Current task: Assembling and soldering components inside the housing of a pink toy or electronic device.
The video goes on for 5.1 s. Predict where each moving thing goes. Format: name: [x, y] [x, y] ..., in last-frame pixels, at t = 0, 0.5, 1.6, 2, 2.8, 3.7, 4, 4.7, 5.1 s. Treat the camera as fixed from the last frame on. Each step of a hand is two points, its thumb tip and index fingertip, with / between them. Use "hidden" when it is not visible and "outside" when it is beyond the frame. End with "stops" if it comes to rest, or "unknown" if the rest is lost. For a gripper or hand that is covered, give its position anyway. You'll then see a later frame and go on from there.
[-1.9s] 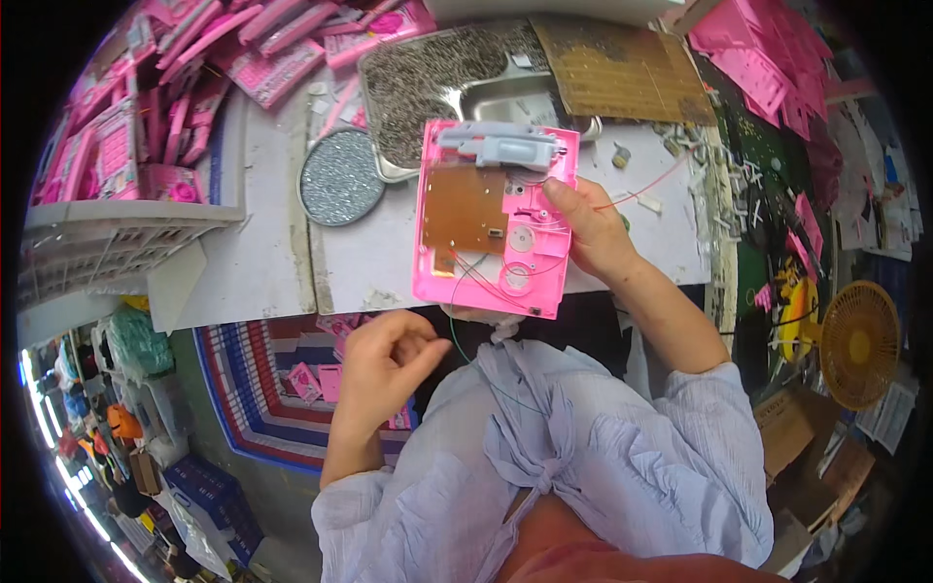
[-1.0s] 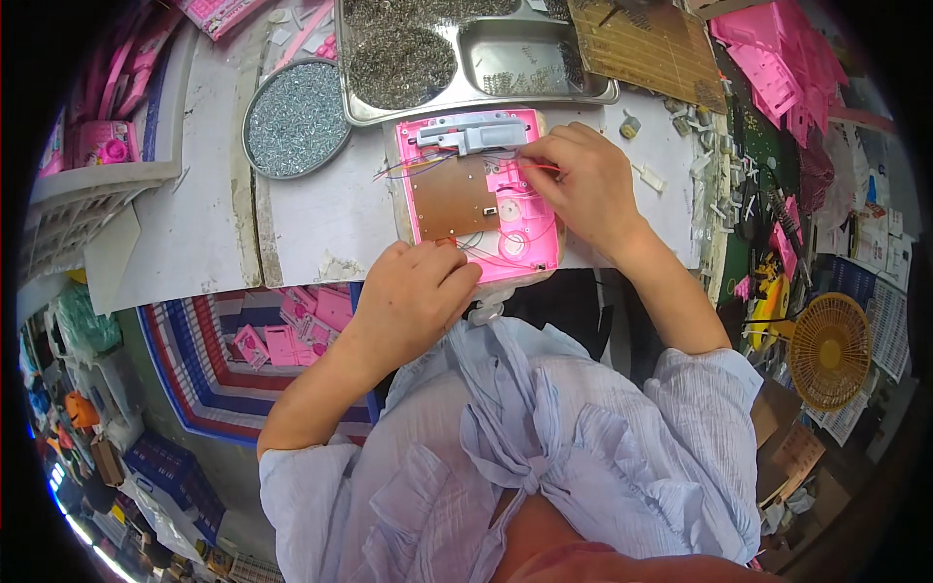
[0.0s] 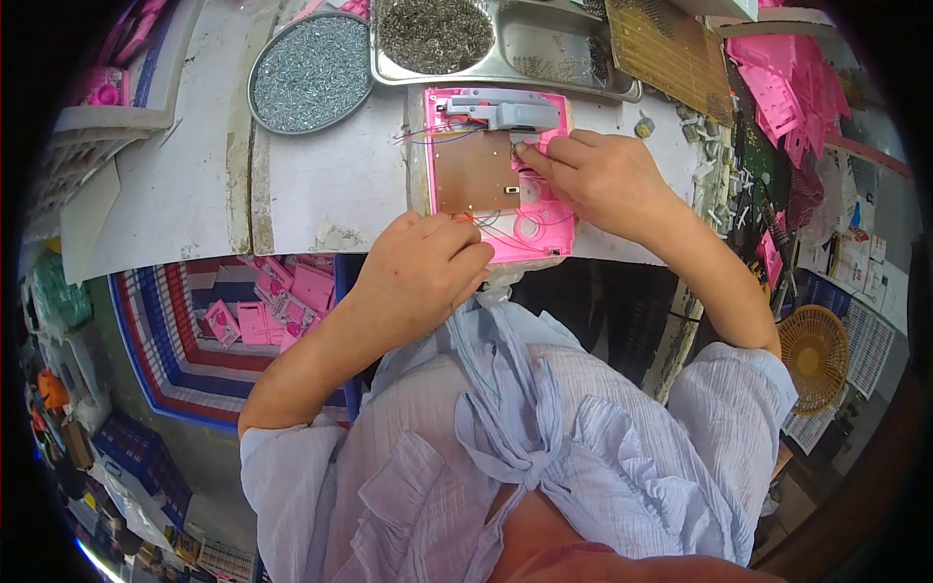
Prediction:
pink toy housing with circuit board and wires: [499, 175] [492, 176] [494, 176] [492, 172] [484, 190] [482, 174] [480, 174] [478, 179] [505, 169]
left hand: [478, 275]/[485, 254] [473, 270]/[479, 253] [411, 315]/[406, 309] [426, 294]/[427, 266] [439, 290]/[441, 271] [439, 277]/[438, 261] [436, 278]/[437, 260] [434, 282]/[436, 264] [521, 85]/[523, 75]
right hand: [557, 180]/[526, 157] [556, 167]/[528, 158] [457, 269]/[458, 242] [453, 277]/[461, 259] unknown

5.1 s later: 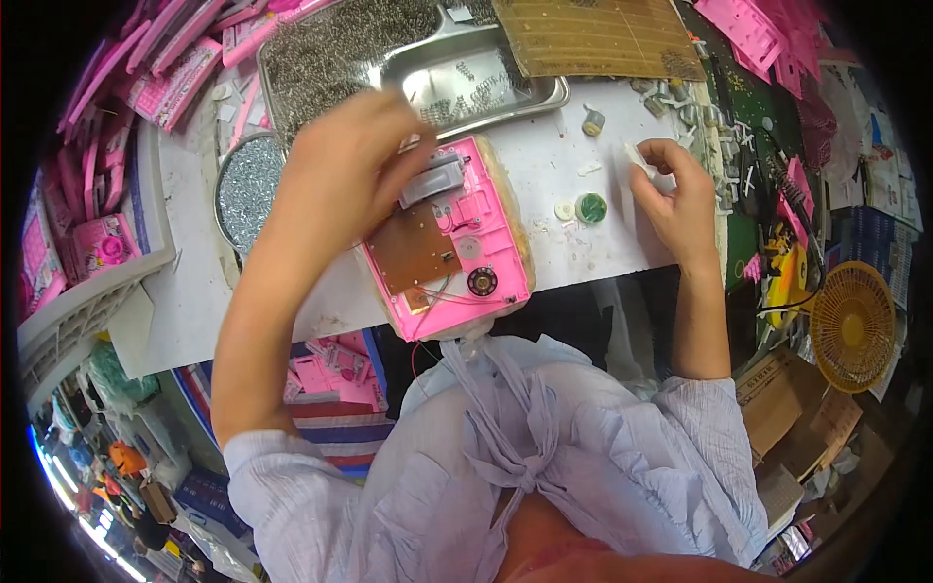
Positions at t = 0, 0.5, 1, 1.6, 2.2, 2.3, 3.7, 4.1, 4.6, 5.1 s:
translucent white plastic cover: [639, 157] [589, 236] [492, 305] [585, 277] [595, 240] [593, 240] [485, 244] stops
small silver motor: [593, 122] [593, 122] [593, 122] [593, 122] [593, 122] [593, 122] [592, 126] [575, 216] [582, 215] [605, 204]
left hand: [419, 151]/[417, 140] [486, 229]/[499, 206] [470, 312]/[481, 308] [489, 235]/[475, 225] [491, 235]/[476, 230] [490, 231]/[476, 227] [431, 252]/[422, 233] [564, 209]/[581, 213] [581, 242]/[570, 203] [489, 13]/[492, 5]
right hand: [636, 169]/[642, 153] [568, 255]/[580, 215] [523, 317]/[502, 301] [577, 292]/[576, 256] [593, 254]/[599, 224] [592, 253]/[597, 223] [575, 152]/[588, 128] [559, 236]/[581, 179] [606, 223]/[598, 208] [630, 220]/[631, 214]

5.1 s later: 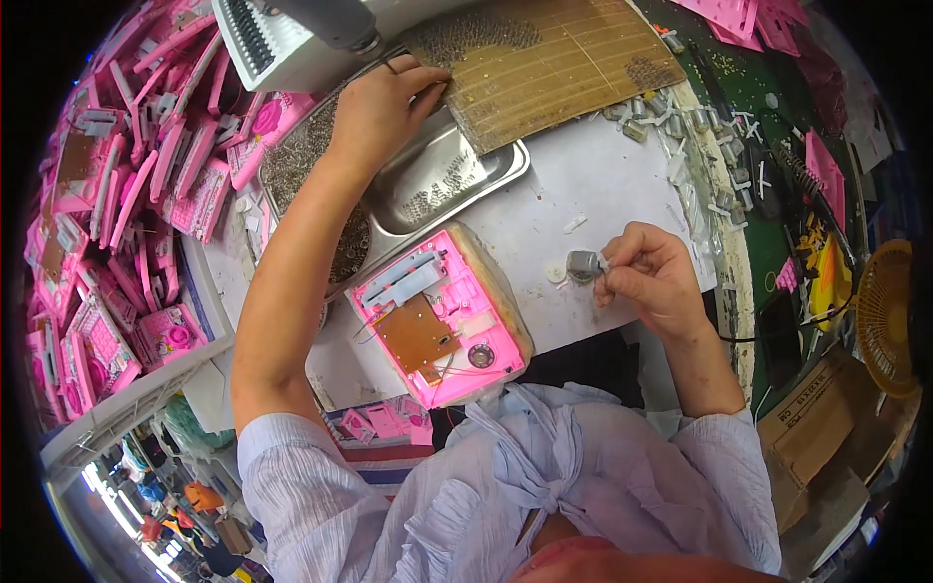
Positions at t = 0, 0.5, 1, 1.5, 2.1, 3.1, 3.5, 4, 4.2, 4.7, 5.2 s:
small silver motor: [583, 265] [640, 240] [591, 257] [512, 347] [480, 359] [489, 373] [515, 314] [464, 286] [466, 285] hidden hidden
left hand: [440, 87]/[442, 76] [429, 61]/[418, 58] [438, 364]/[444, 352] [487, 375]/[474, 351] [483, 376]/[466, 362] [474, 377]/[463, 370] [472, 305]/[460, 300] [409, 339]/[388, 319] [408, 334]/[400, 331] [430, 342]/[420, 340] [385, 382]/[373, 382]
right hand: [609, 278]/[616, 267] [642, 262]/[640, 228] [601, 264]/[582, 237] [534, 360]/[514, 307] [503, 371]/[483, 323] [515, 380]/[495, 377] [534, 321]/[521, 309] [481, 290]/[469, 271] [484, 286]/[471, 269] [429, 316]/[413, 307] [424, 330]/[424, 315]

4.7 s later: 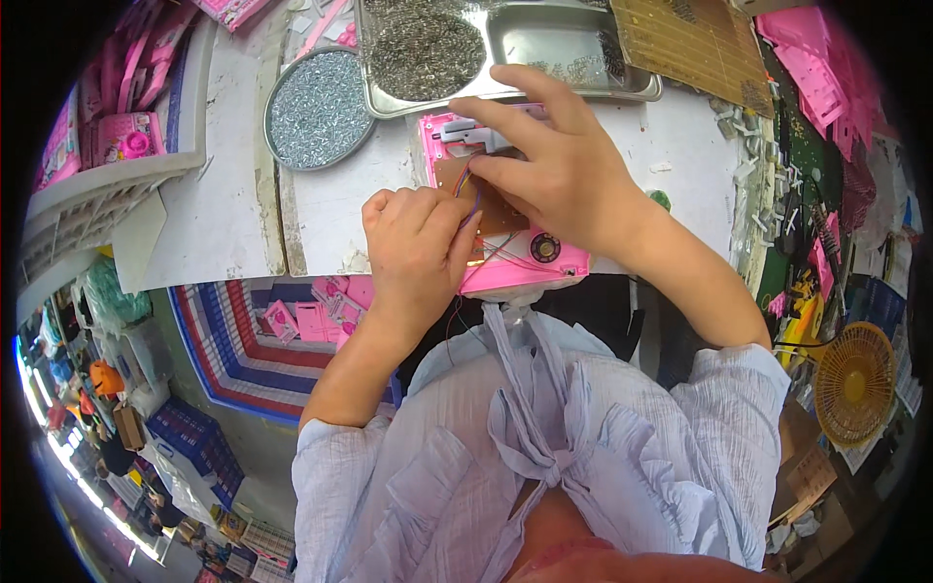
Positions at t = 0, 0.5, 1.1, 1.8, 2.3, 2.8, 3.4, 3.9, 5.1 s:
black soldering iron: hidden hidden hidden hidden [830, 282] [730, 257] [667, 252] [660, 259] [695, 245]
left hand: [474, 220]/[468, 212] [407, 248]/[401, 239] [465, 215]/[462, 194] [528, 167]/[538, 159] [527, 175]/[529, 169] [540, 188]/[541, 177] [539, 187]/[543, 174] [539, 188]/[543, 172] [458, 179]/[457, 142]
right hand: [503, 185]/[493, 166] [480, 201]/[482, 186] [522, 171]/[514, 154] [630, 190]/[643, 186] [832, 278]/[827, 280] [693, 278]/[711, 257] [630, 261]/[652, 237] [626, 265]/[644, 247] [656, 253]/[675, 231]

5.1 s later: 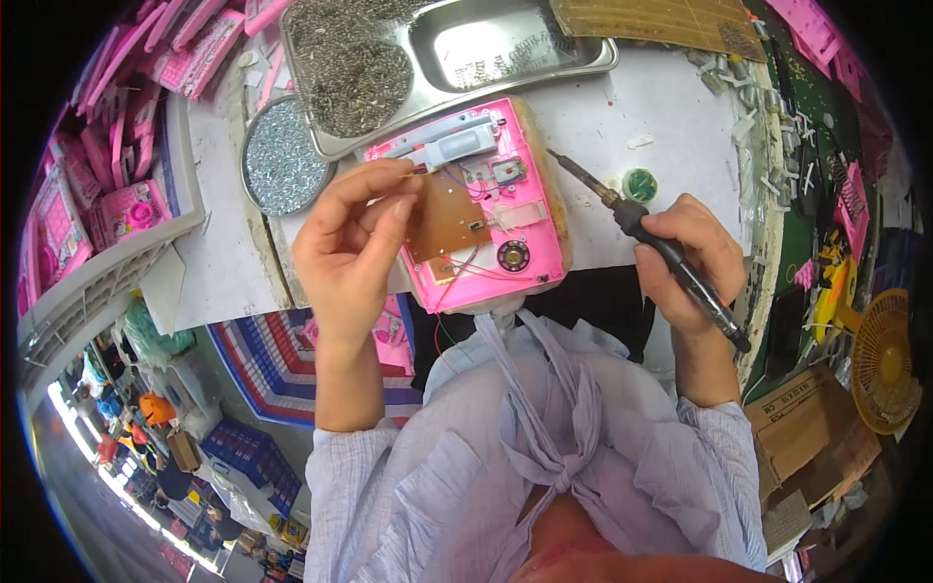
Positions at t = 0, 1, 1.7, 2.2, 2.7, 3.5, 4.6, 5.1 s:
black soldering iron: [653, 240] [632, 238] [625, 239] [641, 231] [647, 214] [493, 133] [592, 234] [571, 236]
left hand: [405, 206]/[394, 170] [493, 181]/[490, 167] [495, 181]/[491, 169] [485, 188]/[472, 163] [394, 190]/[389, 179] [446, 174]/[460, 172] [451, 176]/[441, 181] [450, 176]/[439, 182]
right hand: [636, 243]/[650, 217] [608, 239]/[622, 214] [604, 240]/[617, 214] [624, 234]/[638, 207] [633, 226]/[648, 190] [460, 157]/[431, 94] [567, 233]/[577, 203] [552, 229]/[554, 208]

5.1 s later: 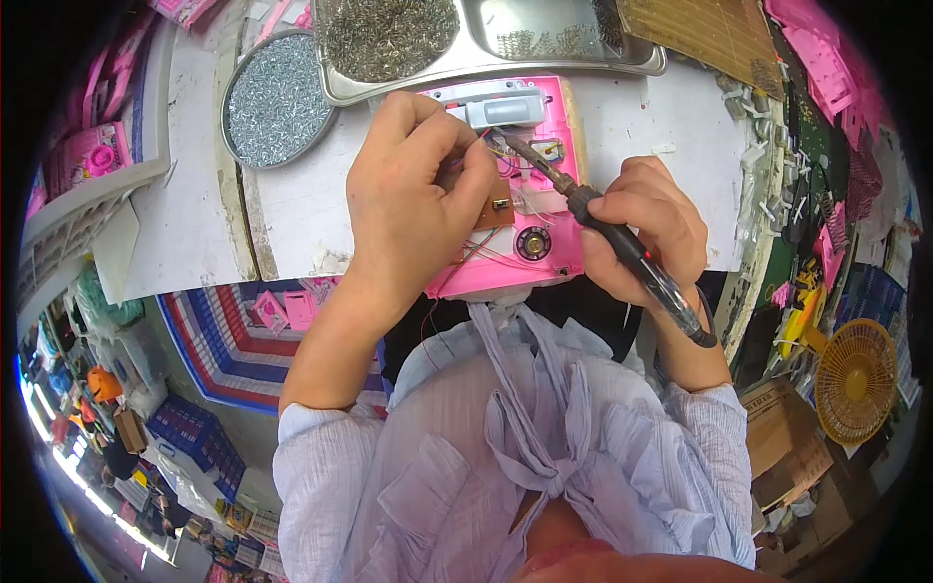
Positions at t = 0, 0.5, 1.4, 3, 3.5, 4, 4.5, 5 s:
black soldering iron: [608, 230] [622, 228] [612, 213] [589, 173] [657, 298] [646, 296] [652, 295] [674, 290]
left hand: [478, 146]/[466, 150] [473, 145]/[467, 147] [481, 143]/[467, 149] [528, 196]/[528, 175] [518, 225]/[525, 210] [519, 229]/[520, 215] [516, 230]/[523, 215] [511, 232]/[533, 220]
right hand: [584, 220]/[600, 199] [595, 222]/[608, 198] [585, 206]/[596, 183] [567, 186]/[574, 123] [638, 300]/[648, 271] [622, 295]/[628, 272] [626, 295]/[635, 266] [658, 296]/[672, 263]

